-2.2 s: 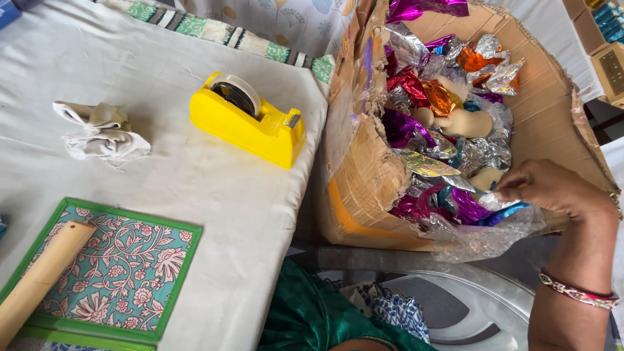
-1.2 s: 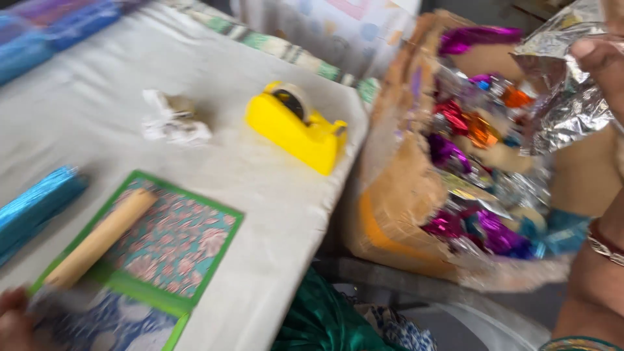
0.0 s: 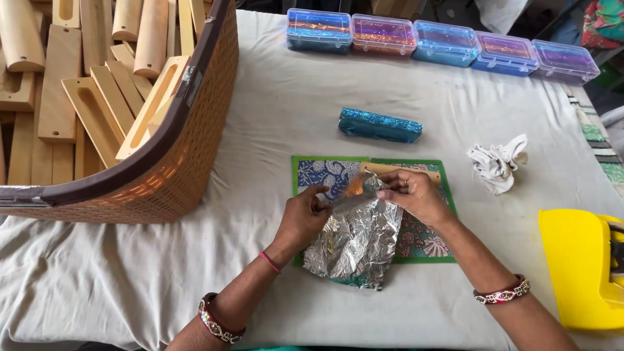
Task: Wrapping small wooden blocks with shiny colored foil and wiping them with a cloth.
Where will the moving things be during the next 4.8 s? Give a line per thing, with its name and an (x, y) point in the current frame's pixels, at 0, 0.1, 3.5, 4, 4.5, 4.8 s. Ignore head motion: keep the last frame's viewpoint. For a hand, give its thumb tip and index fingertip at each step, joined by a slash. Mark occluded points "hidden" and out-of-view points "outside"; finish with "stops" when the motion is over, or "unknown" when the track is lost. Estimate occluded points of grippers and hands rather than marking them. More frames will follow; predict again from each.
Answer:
silver and orange foil sheet: (355, 236) (354, 236) outside outside hidden hidden
blue and silver holographic foil sheet: hidden hidden outside outside outside (432, 264)
right hand: (379, 197)/(378, 182) (377, 198)/(375, 184) outside outside outside (371, 201)/(371, 182)

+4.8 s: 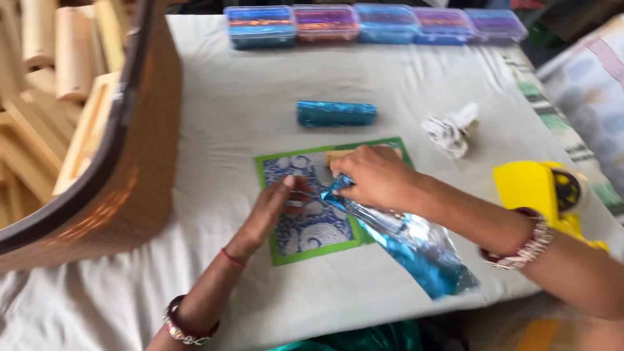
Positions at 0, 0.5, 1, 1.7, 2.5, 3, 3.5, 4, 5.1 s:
blue and silver holographic foil sheet: (409, 242) (339, 221) (309, 233) (311, 239) (315, 239) (318, 223) (336, 203) (321, 239) (317, 228)
rounded wooden block: (356, 154) (356, 154) (356, 154) (356, 154) (348, 156) (363, 147) (379, 138) (308, 170) (303, 175)
left hand: (288, 179)/(304, 181) (289, 180)/(279, 163) (277, 195)/(269, 159) (317, 219)/(310, 188) (324, 224)/(305, 181) (340, 210)/(332, 176) (345, 214)/(329, 175) (324, 209)/(305, 166) (265, 177)/(269, 160)
right hand: (340, 194)/(337, 174) (305, 179)/(308, 170) (308, 173)/(307, 162) (299, 159)/(299, 150) (353, 168)/(344, 148) unknown

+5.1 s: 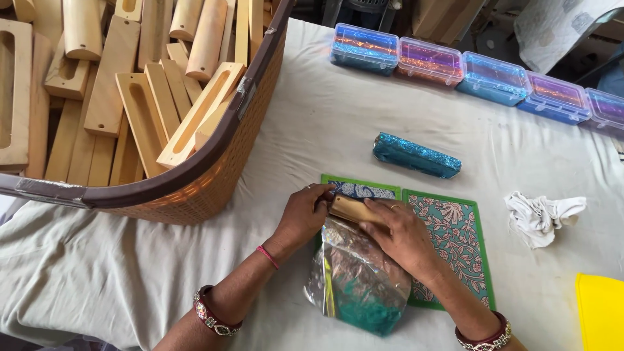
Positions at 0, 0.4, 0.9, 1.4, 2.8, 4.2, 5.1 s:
blue and silver holographic foil sheet: (359, 273) (356, 275) (353, 279) (351, 278) (356, 279) (365, 255) (363, 254)
rounded wooden block: (359, 211) (358, 213) (364, 209) (358, 208) (366, 212) (366, 205) (376, 208)
left hand: (322, 201)/(331, 185) (322, 205)/(334, 185) (332, 221)/(331, 186) (331, 216)/(331, 185) (335, 210)/(333, 177) (346, 206)/(339, 183) (340, 206)/(342, 189)
right hand: (363, 224)/(368, 203) (365, 230)/(367, 205) (370, 230)/(370, 199) (372, 228)/(370, 202) (392, 212)/(387, 195) (387, 217)/(390, 206) (389, 218)/(389, 199)

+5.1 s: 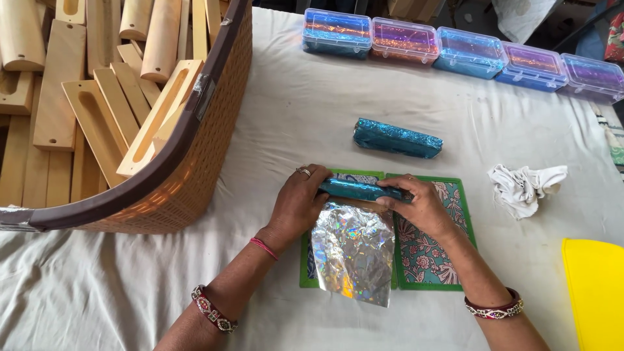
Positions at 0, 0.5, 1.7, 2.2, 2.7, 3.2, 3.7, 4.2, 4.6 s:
blue and silver holographic foil sheet: (354, 242) (362, 220) (357, 217) (361, 211) (363, 207) (365, 209) (364, 204) (355, 209) (354, 206)
rounded wooden block: (363, 194) (373, 176) (366, 175) (368, 179) (367, 179) (369, 183) (363, 185) (362, 190) (359, 191)
left hand: (327, 195)/(328, 178) (319, 190)/(314, 162) (346, 170)/(349, 151) (337, 185)/(347, 161) (341, 180)/(343, 160) (334, 190)/(345, 153) (340, 183)/(343, 164) (333, 189)/(340, 168) (340, 184)/(343, 171)
right hand: (379, 203)/(378, 184) (391, 193)/(391, 170) (387, 193)/(387, 175) (392, 188)/(392, 170) (389, 194)/(394, 172) (387, 197)/(392, 177) (385, 201)/(393, 184) (383, 199)/(386, 188) (375, 207)/(380, 188)

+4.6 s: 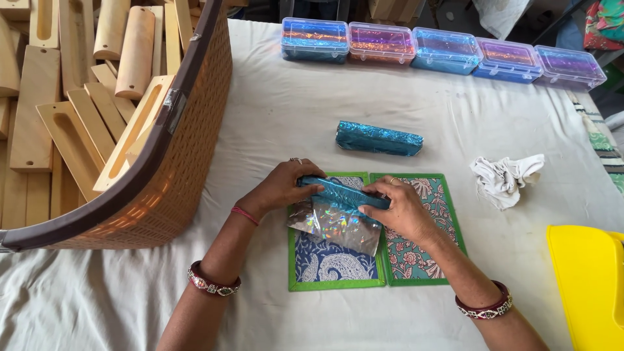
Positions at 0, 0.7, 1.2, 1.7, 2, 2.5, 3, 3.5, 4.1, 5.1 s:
blue and silver holographic foil sheet: (339, 211) (339, 210) (340, 205) (339, 211) (338, 203) (363, 161) (368, 151) (376, 156) stops
rounded wooden block: (343, 195) (341, 201) (340, 203) (339, 211) (338, 203) (363, 161) (368, 151) (376, 156) stops
crumpled white cloth: (505, 179) (505, 179) (505, 179) (505, 179) (505, 179) (505, 179) (505, 179) (505, 179) (504, 170) (490, 170)
left hand: (323, 190)/(325, 177) (316, 210)/(323, 184) (317, 212)/(320, 189) (313, 216)/(312, 199) (314, 213)/(315, 191) (323, 185)/(321, 161) (320, 184)/(320, 170) stops
right hand: (360, 210)/(363, 191) (356, 217)/(362, 197) (358, 210)/(359, 196) (356, 221)/(357, 202) (360, 228)/(360, 203) (385, 176)/(384, 153) (386, 169)/(391, 150) (427, 147)/(439, 135) (486, 167)/(500, 155) (477, 169)/(490, 158)

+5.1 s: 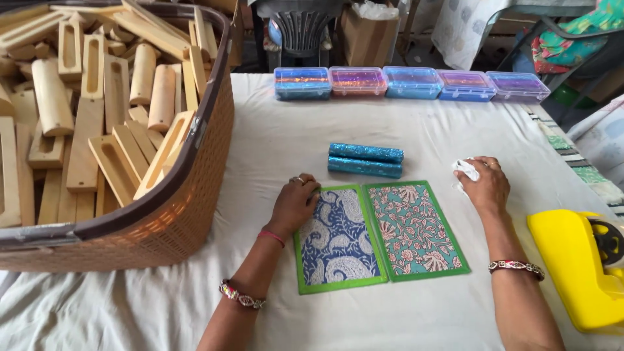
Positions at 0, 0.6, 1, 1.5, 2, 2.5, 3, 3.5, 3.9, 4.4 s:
crumpled white cloth: (466, 171) (445, 179) (451, 180) (459, 175) (451, 179) (449, 179) (463, 177) (505, 163) (482, 161) (419, 196)
grooved wooden block: (115, 168) (115, 168) (115, 168) (115, 168) (107, 182) (51, 146) (428, 224) (433, 217) (426, 213) (361, 224)
grooved wooden block: (133, 153) (133, 153) (133, 153) (133, 153) (121, 141) (15, 53) (418, 197) (415, 191) (415, 191) (402, 195)
left hand: (318, 196)/(319, 189) (329, 228)/(333, 207) (104, 113)/(103, 117) (152, 164)/(110, 137) (116, 145)/(108, 125) outside (399, 187)/(387, 175) (393, 212)/(362, 183) (393, 227)/(398, 212) (341, 240)/(336, 222)
right hand: (458, 174)/(467, 162) (432, 186)/(440, 170) (440, 189)/(445, 174) (448, 182)/(453, 169) (441, 186)/(447, 172) (440, 189)/(446, 172) (454, 184)/(458, 170) (500, 164)/(513, 154) (474, 166)/(485, 155) (413, 213)/(405, 187)

